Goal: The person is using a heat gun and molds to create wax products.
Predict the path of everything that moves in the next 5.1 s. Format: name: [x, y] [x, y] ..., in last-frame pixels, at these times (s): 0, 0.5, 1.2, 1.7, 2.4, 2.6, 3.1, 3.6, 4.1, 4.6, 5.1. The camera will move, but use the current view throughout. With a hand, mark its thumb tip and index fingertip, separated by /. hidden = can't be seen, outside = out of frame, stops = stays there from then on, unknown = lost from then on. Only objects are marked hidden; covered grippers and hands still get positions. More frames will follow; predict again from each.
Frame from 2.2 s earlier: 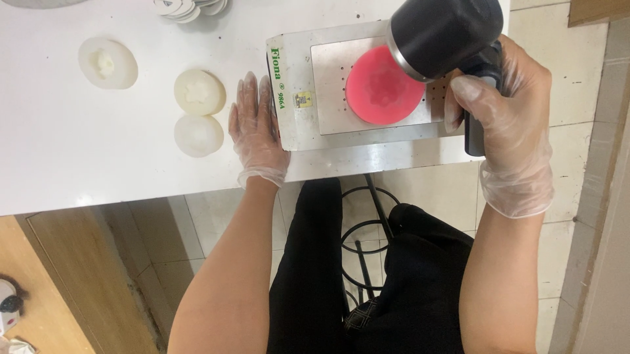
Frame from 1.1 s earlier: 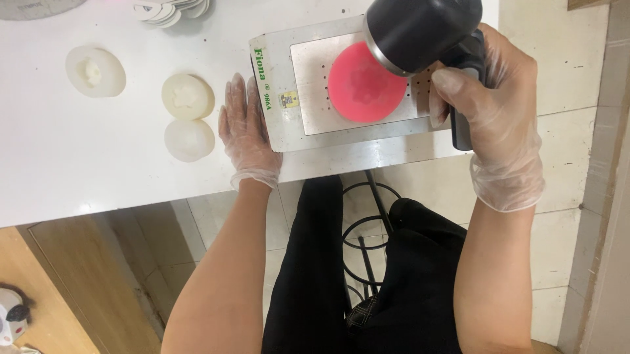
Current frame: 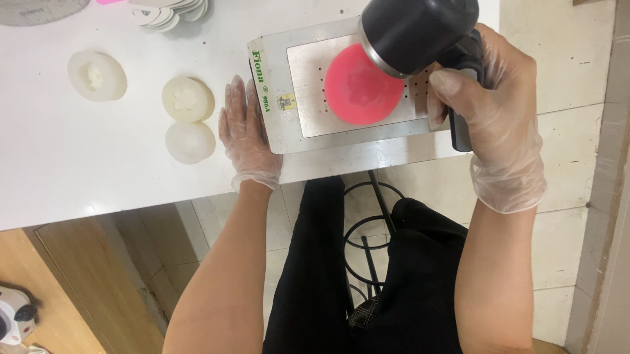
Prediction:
black handheld fan-like blower: [431, 43] [428, 44] [430, 42] [428, 39] [429, 4] [430, 4] [432, 12] [422, 47] [418, 41] [402, 67] [395, 67]
left hand: [262, 118]/[250, 82] [269, 119]/[247, 83] [268, 117]/[251, 83] [271, 116]/[249, 82] [275, 119]/[246, 77] [271, 118]/[246, 78] [264, 116]/[248, 79] [261, 119]/[246, 80] [259, 112]/[247, 78] [261, 115]/[243, 80] [351, 161]/[341, 95]
right hand: [433, 74]/[429, 67] [433, 77]/[423, 58] [436, 72]/[425, 56] [434, 69]/[428, 60] [427, 58]/[425, 43] [423, 55]/[426, 43] [428, 58]/[430, 56] [423, 95]/[426, 68] [408, 78]/[405, 81] [398, 98]/[395, 102] [395, 96]/[391, 100]

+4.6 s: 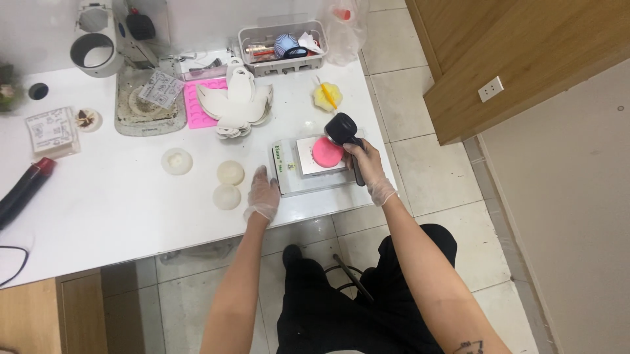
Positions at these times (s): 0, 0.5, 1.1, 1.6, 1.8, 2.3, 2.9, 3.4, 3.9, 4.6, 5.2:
black handheld fan-like blower: [345, 135] [343, 135] [341, 134] [342, 133] [342, 132] [343, 131] [343, 130] [342, 130] [341, 133] [345, 139] [350, 154]
left hand: [275, 182]/[264, 166] [332, 182]/[324, 147] [332, 177]/[331, 144] [332, 168]/[309, 129] [336, 168]/[315, 123] [336, 165]/[317, 120] [338, 163]/[309, 124] [334, 149]/[287, 128] [336, 160]/[299, 124] [338, 159]/[298, 131] [342, 164]/[307, 136]
right hand: [346, 144]/[346, 149] [345, 143]/[344, 149] [342, 142]/[343, 148] [343, 141]/[342, 147] [342, 140]/[343, 146] [343, 140]/[344, 146] [343, 137]/[344, 142] [344, 137]/[345, 143] [346, 138]/[342, 145] [348, 144]/[348, 153] [353, 166]/[352, 166]

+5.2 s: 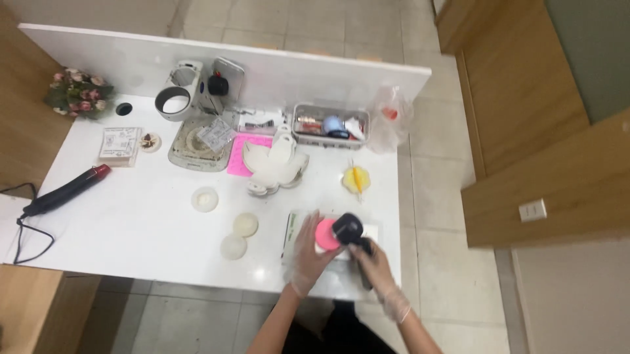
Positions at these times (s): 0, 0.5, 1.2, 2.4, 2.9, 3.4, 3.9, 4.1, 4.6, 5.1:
black handheld fan-like blower: [352, 236] [363, 232] [363, 230] [360, 219] [359, 219] [358, 219] [356, 218] stops
left hand: [340, 245]/[315, 209] [358, 248]/[318, 230] [356, 244]/[319, 224] [352, 236]/[312, 221] [348, 236]/[308, 222] [341, 236]/[310, 212] [340, 234]/[314, 211] stops
right hand: [352, 249]/[352, 248] [369, 237]/[362, 245] [366, 236]/[363, 244] [364, 223]/[359, 233] [363, 224]/[358, 234] [363, 222]/[353, 233] [361, 221]/[353, 232] stops

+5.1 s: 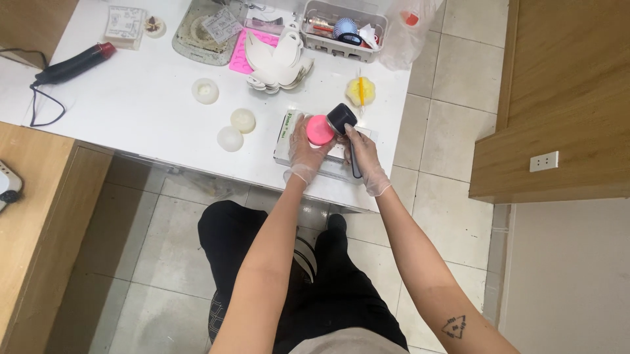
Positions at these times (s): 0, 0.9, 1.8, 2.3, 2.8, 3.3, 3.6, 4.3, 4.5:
black handheld fan-like blower: [344, 126] [341, 120] [338, 118] [341, 118] [339, 116] [335, 116] [355, 112] [337, 116] [339, 115]
left hand: [334, 142]/[308, 114] [331, 142]/[305, 113] [316, 141]/[300, 98] [325, 143]/[314, 104] [327, 138]/[306, 99] [329, 132]/[300, 97] stops
right hand: [348, 125]/[340, 141] [344, 120]/[336, 136] [341, 120]/[337, 135] [345, 121]/[343, 138] [341, 119]/[341, 133] [336, 124]/[335, 130] [345, 118]/[346, 122] [340, 111]/[339, 134] [341, 110]/[339, 135]

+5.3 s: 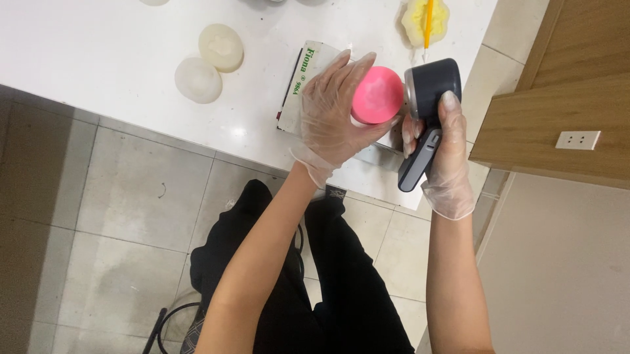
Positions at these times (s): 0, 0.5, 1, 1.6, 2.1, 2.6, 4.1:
black handheld fan-like blower: [431, 100] [427, 102] [421, 103] [418, 102] [417, 102] [414, 101] [413, 93]
left hand: [395, 118]/[369, 56] [394, 124]/[371, 56] [392, 123]/[371, 55] [392, 126]/[374, 56] [386, 123]/[373, 50] [384, 124]/[365, 48] [392, 115]/[362, 48]
right hand: [451, 93]/[418, 115] [448, 91]/[411, 118] [436, 93]/[407, 118] [435, 93]/[404, 115] [434, 93]/[403, 118] [431, 91]/[402, 117] [427, 83]/[402, 123]

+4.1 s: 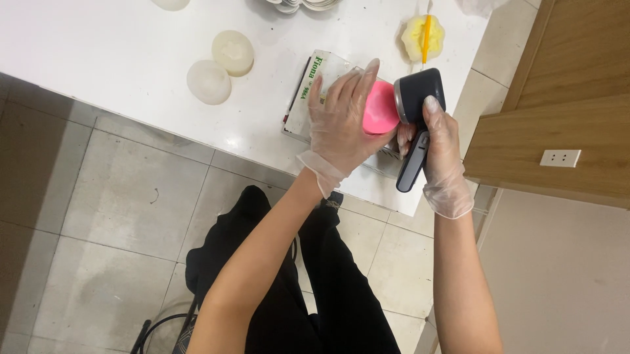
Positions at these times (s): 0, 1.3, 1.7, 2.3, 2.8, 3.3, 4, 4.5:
left hand: [398, 128]/[373, 66] [394, 127]/[379, 61] [387, 107]/[370, 62] [371, 90]/[363, 63] [373, 91]/[366, 66] [372, 90]/[368, 72] [360, 157]/[323, 116] [355, 192]/[324, 157]
right hand: [433, 98]/[408, 134] [437, 96]/[409, 130] [441, 88]/[410, 129] [424, 94]/[400, 132] [419, 97]/[398, 138] [418, 102]/[396, 138] [431, 99]/[405, 135] [426, 106]/[405, 136]

